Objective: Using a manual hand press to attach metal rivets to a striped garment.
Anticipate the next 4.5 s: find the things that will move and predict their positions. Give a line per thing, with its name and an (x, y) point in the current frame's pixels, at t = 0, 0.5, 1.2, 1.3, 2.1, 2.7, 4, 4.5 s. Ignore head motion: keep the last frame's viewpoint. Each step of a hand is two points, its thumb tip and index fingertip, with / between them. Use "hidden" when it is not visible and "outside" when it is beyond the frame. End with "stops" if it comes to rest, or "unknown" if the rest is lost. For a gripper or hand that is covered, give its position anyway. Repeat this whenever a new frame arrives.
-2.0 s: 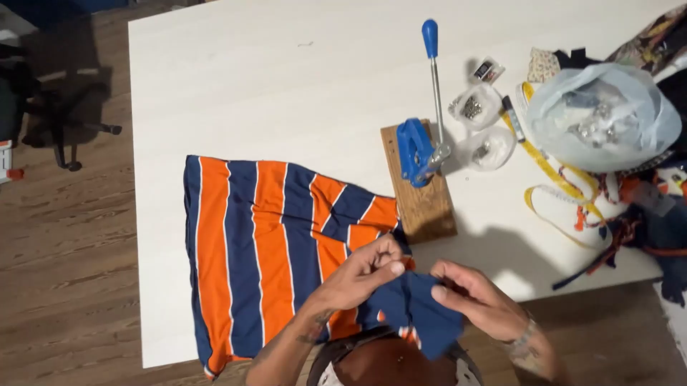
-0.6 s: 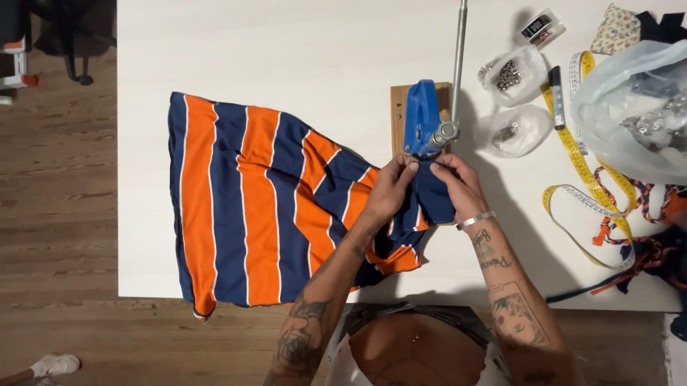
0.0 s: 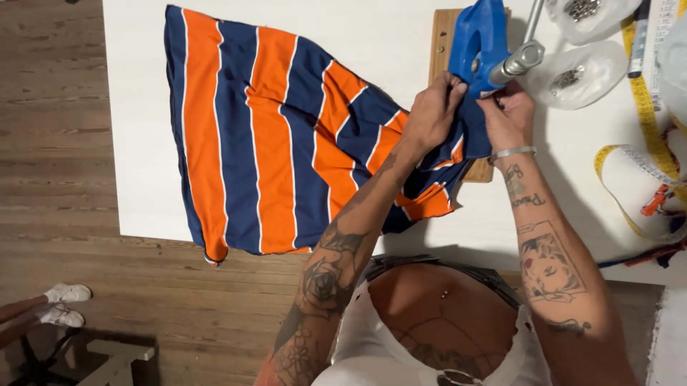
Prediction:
orange and navy striped garment: (295, 139) (296, 146) (295, 146) (296, 148) (297, 149) (297, 148) (288, 154) (288, 151)
blue hand press on wooden base: (480, 54) (480, 54) (480, 54) (480, 54) (480, 54) (480, 54) (472, 71) (463, 4)
left hand: (466, 84)/(459, 90) (465, 87)/(458, 96) (466, 89)/(460, 97) (466, 90)/(462, 97) (467, 85)/(460, 95) (467, 87)/(458, 97) (408, 203)/(406, 199) (412, 195)/(409, 197)
right hand: (461, 72)/(475, 81) (481, 92)/(485, 86) (487, 90)/(494, 88) (490, 87)/(492, 86) (477, 90)/(482, 79) (476, 91)/(479, 81) (457, 181)/(491, 109) (434, 129)/(481, 56)

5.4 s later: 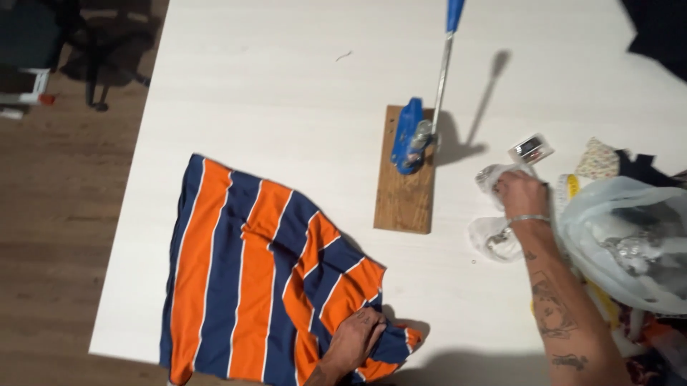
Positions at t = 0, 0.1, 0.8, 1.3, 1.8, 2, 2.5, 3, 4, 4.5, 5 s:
orange and navy striped garment: (274, 279) (274, 282) (272, 275) (271, 266) (269, 262) (271, 252) (261, 271) (274, 327) (292, 262) (296, 257) (295, 257)
left hand: (384, 324)/(382, 325) (385, 323)/(383, 325) (386, 321)/(385, 321) (383, 305)/(382, 306) (404, 201)/(400, 205) (411, 182)/(407, 186) (407, 258)/(397, 268) outside (391, 229)/(385, 241) (399, 179)/(397, 188) (404, 156)/(402, 166)
right hand: (501, 185)/(498, 181) (502, 184)/(506, 185) (409, 163)/(417, 157) (420, 182)/(428, 177) (403, 216)/(401, 215) (405, 209)/(412, 203) (427, 274)/(416, 258) outside (411, 241)/(408, 244) (413, 183)/(415, 187) (420, 155)/(425, 157)

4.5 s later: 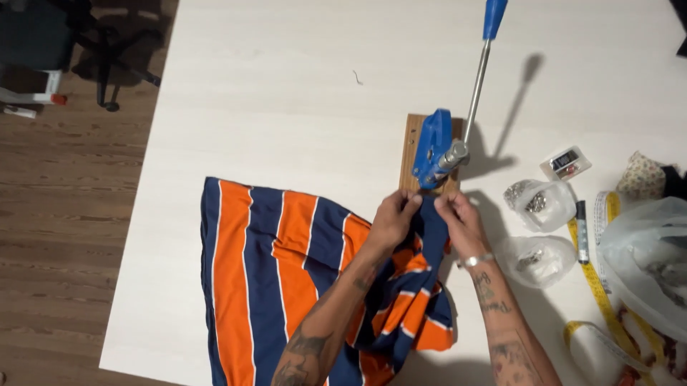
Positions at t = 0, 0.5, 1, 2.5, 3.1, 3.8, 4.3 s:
left hand: (422, 196)/(419, 204) (428, 172)/(425, 182) (430, 167)/(428, 178) (429, 167)/(426, 171) (421, 189)/(438, 178) (423, 193)/(445, 181) (422, 193)/(443, 181)
right hand: (436, 200)/(438, 203) (445, 170)/(449, 171) (432, 165)/(445, 169) (430, 166)/(444, 174) (427, 171)/(442, 172) (441, 176)/(446, 179) (439, 176)/(442, 181)

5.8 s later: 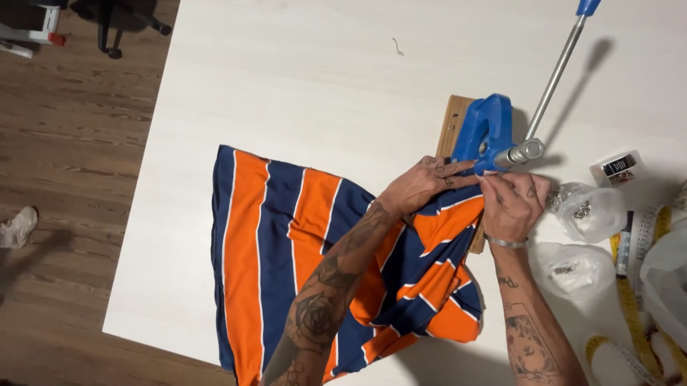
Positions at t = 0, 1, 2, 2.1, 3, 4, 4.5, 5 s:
left hand: (456, 184)/(481, 175) (457, 185)/(481, 181) (457, 181)/(478, 165) (456, 181)/(478, 166) (451, 174)/(474, 157) (456, 171)/(483, 159) (458, 145)/(472, 118) unknown

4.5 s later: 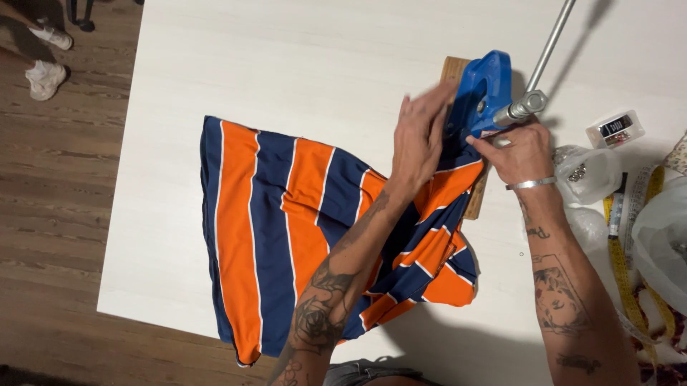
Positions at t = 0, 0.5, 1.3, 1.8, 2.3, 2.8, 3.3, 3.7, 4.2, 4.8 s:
orange and navy striped garment: (320, 231) (312, 225) (321, 232) (322, 230) (326, 231) (330, 234) (325, 235) (323, 239) (323, 239) (302, 234)
blue hand press on wooden base: (482, 101) (490, 99) (511, 93) (495, 100) (495, 100) (495, 105) (484, 103) (484, 109) (491, 121) (504, 116)
right hand: (469, 133)/(485, 139) (470, 138)/(480, 135) (465, 135)/(485, 124) (458, 135)/(479, 125) (454, 142)/(478, 127) (465, 138)/(476, 135) (459, 149)/(479, 137) (544, 199)/(526, 200) (559, 275)/(541, 261) (480, 297)/(465, 291)

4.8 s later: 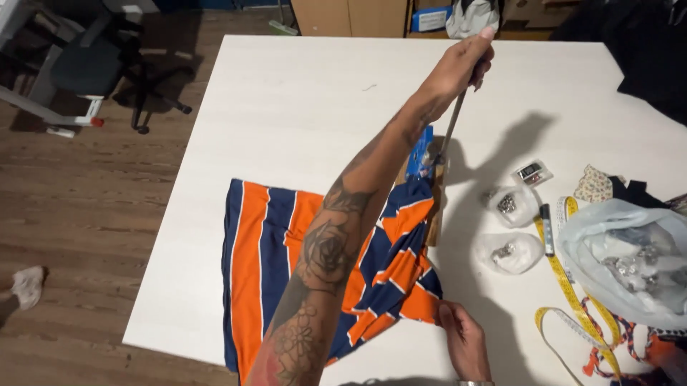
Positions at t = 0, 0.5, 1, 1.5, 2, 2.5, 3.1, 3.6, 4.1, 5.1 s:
orange and navy striped garment: (301, 263) (343, 267) (322, 261) (350, 276) (341, 285) (361, 279) (349, 272) (337, 327) (342, 363) (337, 288)
left hand: (492, 28)/(485, 62) (436, 61)/(440, 54) (369, 323)/(351, 299) (358, 307)/(359, 292) (316, 293)/(323, 282) (414, 187)/(408, 178) (404, 205)/(401, 203) (408, 273)/(414, 269) (401, 365)/(398, 359) (406, 192)/(403, 198)
right hand: (444, 306)/(434, 305) (444, 196)/(445, 193) (403, 298)/(413, 295) (457, 299)/(450, 296) (429, 275)/(438, 275) (447, 224)/(449, 225) (421, 215)/(417, 204) (465, 287)/(458, 291) (477, 325)/(463, 306) (433, 196)/(436, 201)

